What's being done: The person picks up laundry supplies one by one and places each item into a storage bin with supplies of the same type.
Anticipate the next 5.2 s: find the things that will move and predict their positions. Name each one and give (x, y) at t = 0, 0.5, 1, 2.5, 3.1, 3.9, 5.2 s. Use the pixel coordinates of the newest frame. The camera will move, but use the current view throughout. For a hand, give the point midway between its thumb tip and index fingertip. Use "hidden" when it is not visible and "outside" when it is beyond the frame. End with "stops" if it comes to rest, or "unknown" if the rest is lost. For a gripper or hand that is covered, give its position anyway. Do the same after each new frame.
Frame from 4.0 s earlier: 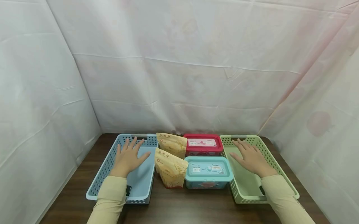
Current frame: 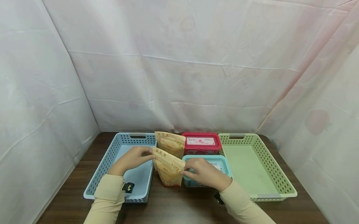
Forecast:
yellow laundry soap pouch: (169, 167) (169, 164) (169, 159) (165, 153) (164, 152) (154, 148) (136, 141)
left hand: (153, 159) (154, 154) (154, 148) (148, 144) (146, 143) (136, 138) (114, 132)
right hand: (181, 177) (182, 173) (182, 168) (181, 156) (180, 149) (170, 144) (150, 135)

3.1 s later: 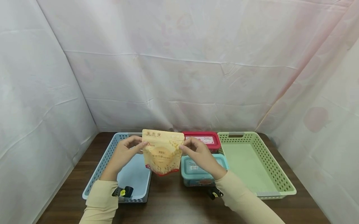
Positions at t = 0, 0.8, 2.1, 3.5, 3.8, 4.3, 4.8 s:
yellow laundry soap pouch: (163, 152) (153, 148) (134, 141) (137, 143) stops
left hand: (144, 143) (134, 138) (113, 132) (119, 136) (121, 136) stops
right hand: (179, 149) (168, 144) (148, 135) stops

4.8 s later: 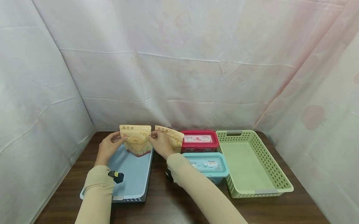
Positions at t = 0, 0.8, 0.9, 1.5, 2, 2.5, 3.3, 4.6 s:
right hand: (147, 136) (148, 135) (148, 135) (148, 134) (152, 136) (158, 135) (174, 138) (182, 143)

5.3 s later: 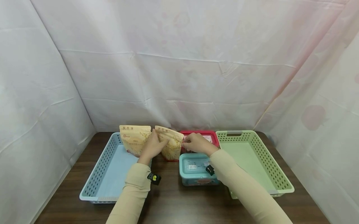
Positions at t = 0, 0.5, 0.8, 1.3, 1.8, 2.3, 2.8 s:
yellow laundry soap pouch: (171, 144) (171, 143) (171, 142) (171, 140) (170, 137) (169, 134) (169, 134)
left hand: (159, 134) (159, 133) (160, 132) (159, 128) (157, 124) (156, 120) (154, 120)
right hand: (181, 147) (182, 147) (182, 146) (183, 145) (182, 142) (182, 139) (183, 135)

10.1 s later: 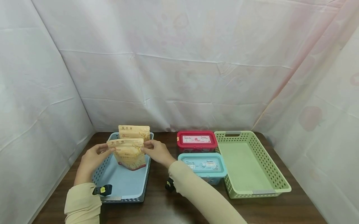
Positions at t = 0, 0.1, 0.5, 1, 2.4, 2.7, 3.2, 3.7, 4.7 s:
left hand: (106, 147) (106, 147) (105, 144) (104, 139) (123, 136) (133, 137) (150, 140) (161, 143) (182, 153)
right hand: (140, 147) (140, 147) (140, 146) (140, 141) (164, 142) (175, 142) (189, 144) (200, 146) (217, 151)

